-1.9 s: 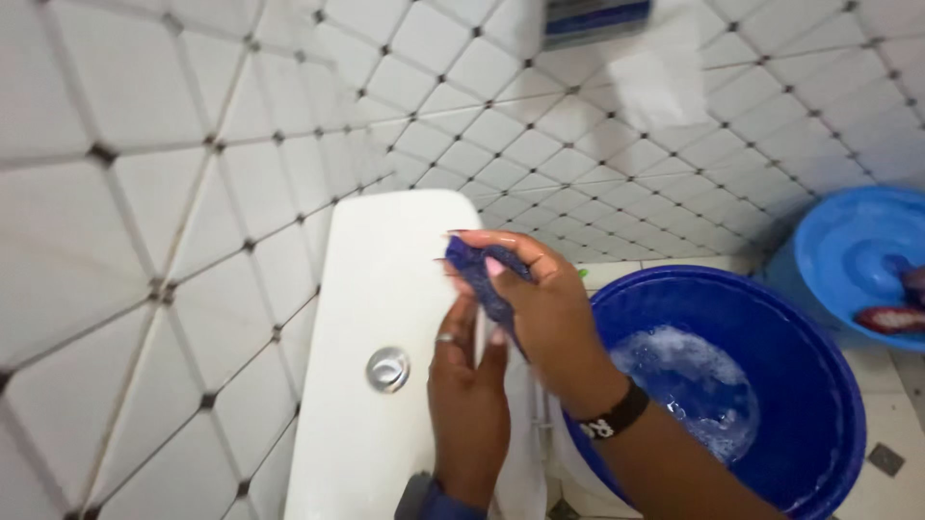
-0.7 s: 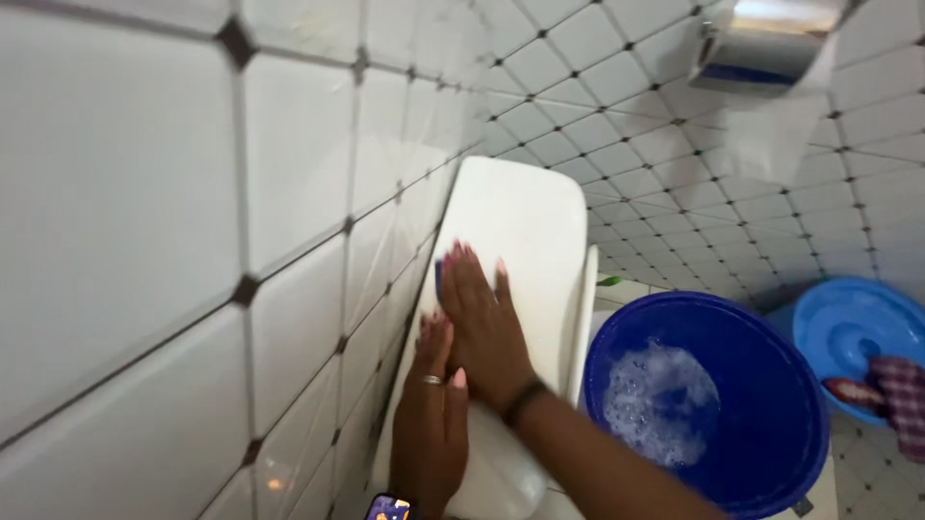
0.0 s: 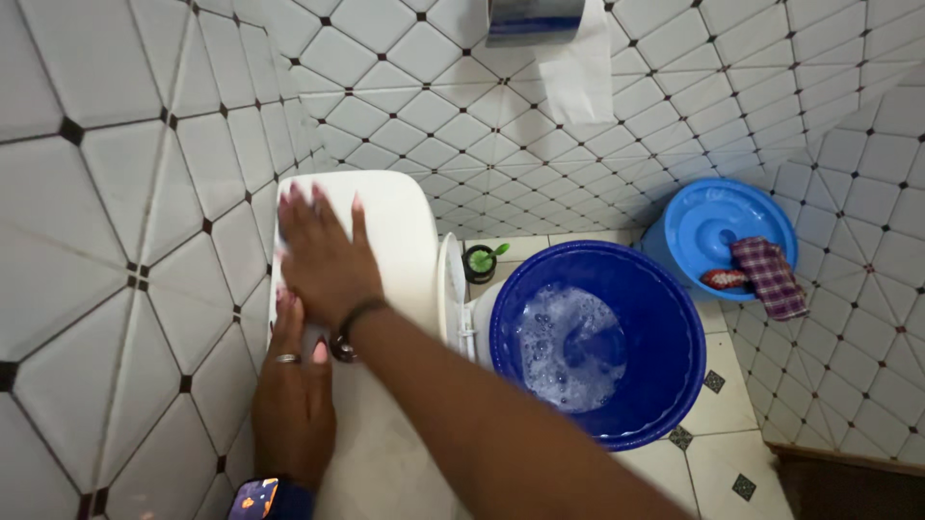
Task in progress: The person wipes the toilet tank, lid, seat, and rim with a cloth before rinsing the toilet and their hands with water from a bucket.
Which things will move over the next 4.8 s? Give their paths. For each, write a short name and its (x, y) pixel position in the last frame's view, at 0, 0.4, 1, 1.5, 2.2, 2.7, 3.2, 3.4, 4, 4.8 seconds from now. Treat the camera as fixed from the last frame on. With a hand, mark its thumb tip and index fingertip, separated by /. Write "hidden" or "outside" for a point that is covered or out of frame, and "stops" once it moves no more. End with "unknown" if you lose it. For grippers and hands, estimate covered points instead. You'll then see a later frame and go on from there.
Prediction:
small dark blue cloth: hidden hidden hidden (314, 252) (386, 259) (383, 265) (313, 216) (304, 265) (339, 236) (391, 243)
left hand: (316, 345)/(293, 298) (316, 341)/(291, 298) (315, 343)/(290, 296) (300, 311)/(308, 282) (395, 300)/(394, 253) (389, 343)/(394, 280) (368, 285)/(359, 230) (375, 343)/(363, 288) (370, 292)/(365, 247) (354, 316)/(344, 268)
right hand: (285, 247)/(289, 190) (309, 216)/(328, 166) (309, 253)/(325, 194) (311, 286)/(316, 232) (398, 290)/(429, 248) (387, 302)/(410, 252) (289, 274)/(308, 218) (283, 333)/(308, 265) (320, 277)/(347, 231) (359, 296)/(352, 250)

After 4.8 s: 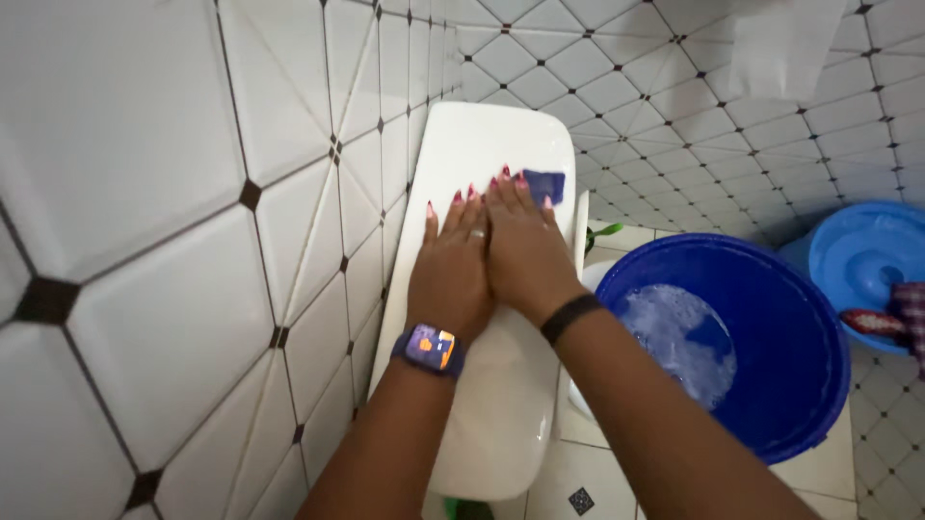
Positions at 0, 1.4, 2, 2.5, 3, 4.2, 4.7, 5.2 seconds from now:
small dark blue cloth: (535, 188) (512, 87) (507, 114) (487, 241) (479, 294) (511, 375) (532, 355) (514, 348)
left hand: (483, 251)/(484, 202) (465, 123)/(458, 93) (457, 146)/(453, 114) (446, 301)/(426, 247) (439, 367)/(418, 312) (486, 457)/(461, 408) (484, 444)/(468, 384) (441, 429)/(443, 363)
right hand: (488, 235)/(491, 187) (461, 150)/(460, 103) (456, 175)/(456, 123) (453, 294)/(433, 241) (456, 361)/(429, 309) (487, 456)/(467, 405) (504, 440)/(496, 381) (479, 424)/(480, 365)

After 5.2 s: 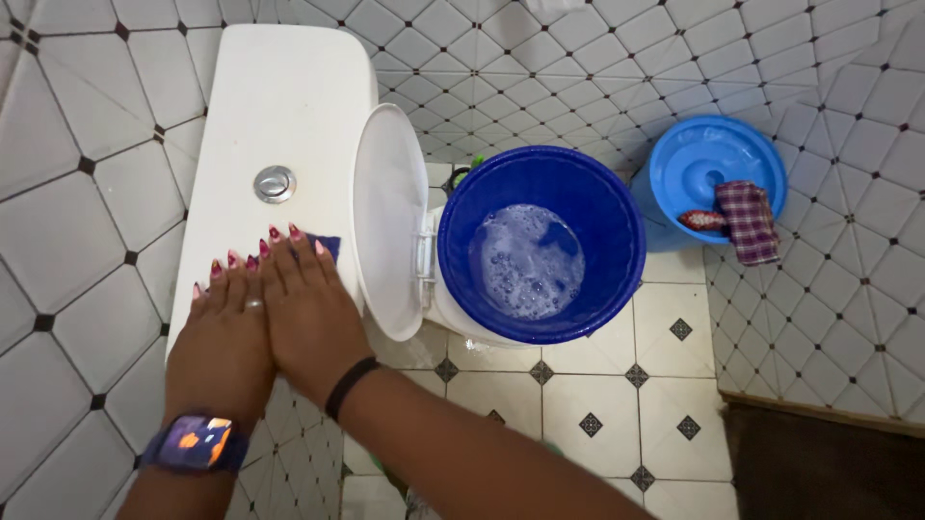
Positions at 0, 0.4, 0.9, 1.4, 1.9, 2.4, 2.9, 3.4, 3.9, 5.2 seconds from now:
small dark blue cloth: (315, 248) (327, 259) (336, 274) (323, 229) (326, 204) (328, 149) (315, 61) (250, 22) (254, 16) (219, 144)
left hand: (256, 332)/(253, 273) (244, 329)/(254, 269) (261, 340)/(274, 282) (260, 299)/(264, 242) (259, 263)/(267, 207) (258, 185)/(266, 136) (261, 110)/(263, 46) (232, 118)/(192, 43) (230, 126)/(185, 38) (203, 171)/(230, 144)
right hand: (269, 312)/(267, 260) (271, 317)/(283, 266) (283, 326)/(296, 271) (272, 282)/(286, 228) (276, 241)/(291, 194) (271, 171)/(294, 127) (272, 77)/(287, 31) (228, 49)/(250, 1) (235, 30)/outside (224, 240)/(199, 170)

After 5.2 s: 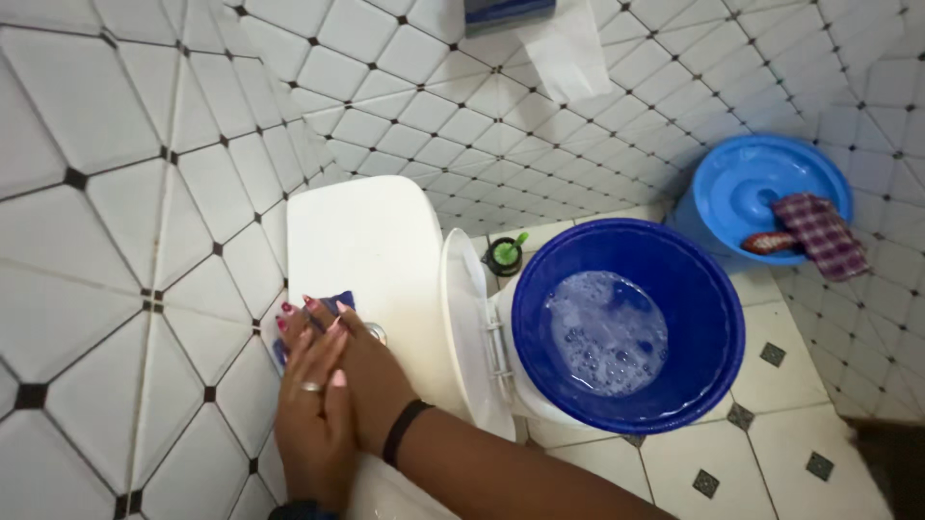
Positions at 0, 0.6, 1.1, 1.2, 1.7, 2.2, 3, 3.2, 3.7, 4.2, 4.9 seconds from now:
small dark blue cloth: (314, 321) (322, 403) (327, 507) (320, 469) (412, 491) (400, 454) (427, 292) (415, 262) (361, 240) (337, 275) (336, 230)
left hand: (314, 363)/(331, 326) (371, 457)/(352, 401) outside/(346, 495) (386, 514)/(336, 464) outside/(453, 465) (473, 502)/(427, 429) (417, 340)/(396, 280) (398, 307)/(375, 254) (339, 324)/(321, 281) (326, 330)/(313, 287) (341, 331)/(322, 287)
right hand: (329, 408)/(292, 343) (321, 464)/(290, 394) outside outside/(286, 515) outside/(395, 487) outside/(380, 455) (344, 368)/(368, 286) (353, 330)/(365, 258) (332, 284)/(360, 212) (343, 329)/(327, 276) (327, 268)/(328, 211)

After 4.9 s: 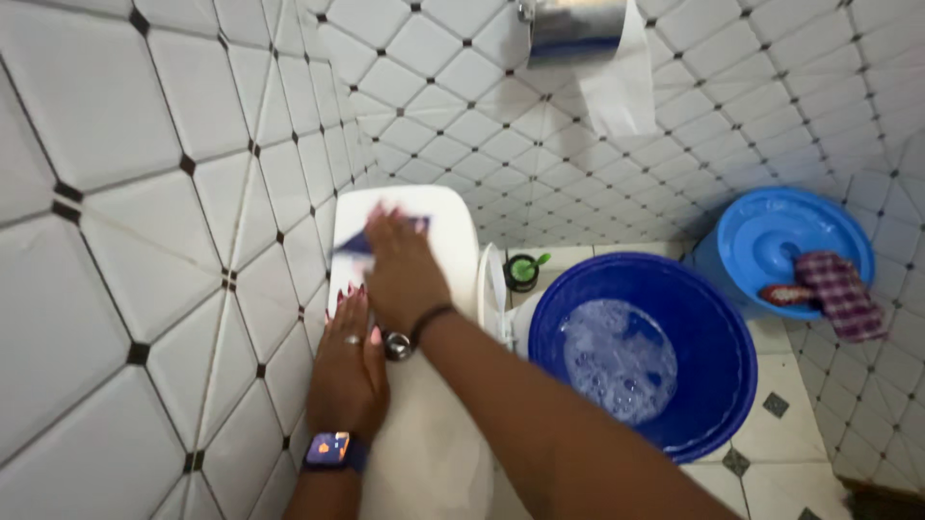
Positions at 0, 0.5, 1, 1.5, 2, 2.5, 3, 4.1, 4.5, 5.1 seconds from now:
small dark blue cloth: (376, 237) (409, 398) (628, 381) hidden hidden hidden hidden (670, 475) (678, 456) (614, 417)
dark blue plastic basin: (642, 358) (642, 358) (642, 358) (648, 348) (803, 461) (776, 492) (737, 460) stops
left hand: (373, 335)/(359, 291) (360, 324)/(357, 298) (629, 439)/(603, 401) (564, 374)/(541, 355) (705, 480)/(674, 466) (701, 471)/(683, 457) (664, 440)/(656, 418) (650, 484)/(650, 472) (664, 429)/(676, 435) (568, 407)/(571, 396)
right hand: (362, 272)/(371, 219) (399, 443)/(387, 401) (641, 398)/(636, 384) (732, 367)/(748, 359) (897, 499)/(918, 501) outside (779, 516)/(801, 519) (672, 461)/(669, 465) (698, 455)/(686, 452) (633, 393)/(618, 397)

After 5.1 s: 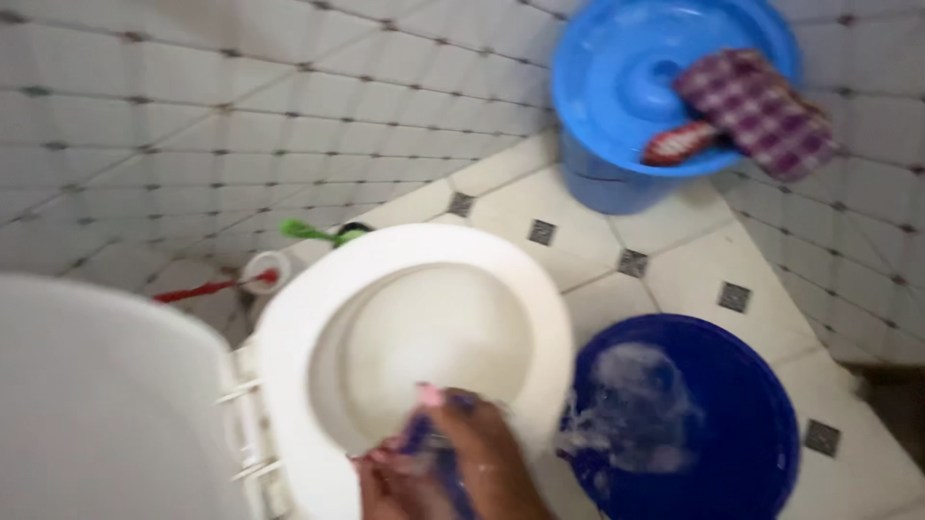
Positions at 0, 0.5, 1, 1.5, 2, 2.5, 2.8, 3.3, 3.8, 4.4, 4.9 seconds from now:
small dark blue cloth: (438, 445) (234, 466) (241, 345) (256, 313) (340, 271) (416, 233) hidden hidden hidden hidden hidden
white toilet seat: (415, 368) (415, 368) (415, 368) (415, 368) (395, 353) (388, 358) (391, 356) (393, 356) (388, 354) (385, 359) (398, 359)
left hand: (373, 451)/(387, 426) (232, 503)/(221, 469) (293, 435)/(248, 406) (305, 413)/(262, 373) (365, 313)/(325, 268) (360, 289)/(337, 266) (358, 288)/(335, 262) (365, 295)/(335, 259) (432, 275)/(425, 231) (479, 281)/(486, 253) (493, 280)/(513, 263)
right hand: (435, 406)/(421, 417) (252, 469)/(227, 432) (228, 376)/(219, 341) (241, 362)/(240, 302) (350, 320)/(337, 244) (406, 276)/(412, 241) (414, 259)/(409, 247) (402, 289)/(406, 247) (446, 248)/(446, 239) (522, 307)/(527, 300) (527, 321)/(533, 317)

